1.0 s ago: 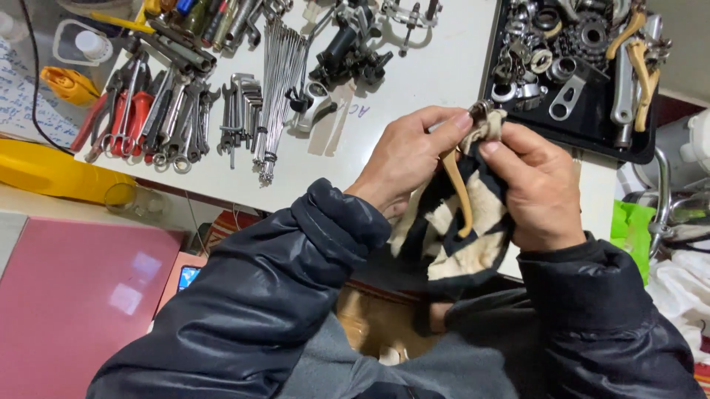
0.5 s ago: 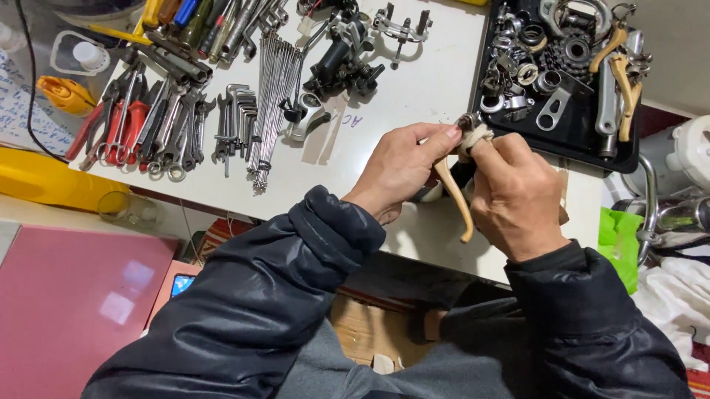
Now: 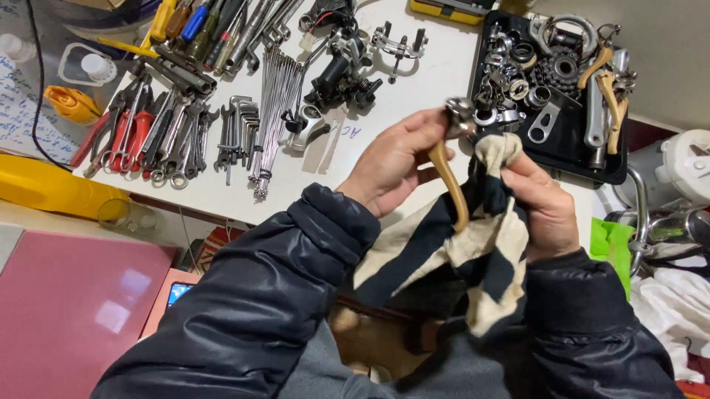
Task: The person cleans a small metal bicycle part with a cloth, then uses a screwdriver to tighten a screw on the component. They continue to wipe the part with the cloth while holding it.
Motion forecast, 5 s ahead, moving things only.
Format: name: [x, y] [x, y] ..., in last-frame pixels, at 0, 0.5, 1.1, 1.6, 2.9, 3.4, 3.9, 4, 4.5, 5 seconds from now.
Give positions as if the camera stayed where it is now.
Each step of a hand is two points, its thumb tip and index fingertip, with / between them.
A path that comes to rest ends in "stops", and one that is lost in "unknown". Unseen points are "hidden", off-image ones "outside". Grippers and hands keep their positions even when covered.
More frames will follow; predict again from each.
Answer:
metal brake lever with tan handle: [444, 164] [451, 155] [455, 181] [456, 179] [457, 196] [443, 209] [449, 207] [448, 197] [442, 170] [437, 144]
black and cream striped cloth: [472, 238] [472, 218] [456, 262] [475, 260] [486, 229] [489, 216] [495, 176] [492, 174] [463, 190] [486, 181]
left hand: [444, 121]/[456, 114] [458, 155]/[455, 137] [472, 172]/[484, 146] [476, 170]/[476, 146] [462, 201]/[470, 160] [473, 148]/[484, 179] [486, 175]/[479, 184] [486, 161]/[475, 182] [462, 136]/[467, 188] [456, 136]/[449, 135]
right hand: [502, 174]/[490, 149] [474, 186]/[473, 159] [470, 213]/[456, 188] [475, 203]/[466, 192] [517, 150]/[510, 157] [517, 147]/[514, 142] [505, 167]/[506, 131] [498, 173]/[508, 131] [468, 187]/[482, 150] [495, 163]/[503, 148]

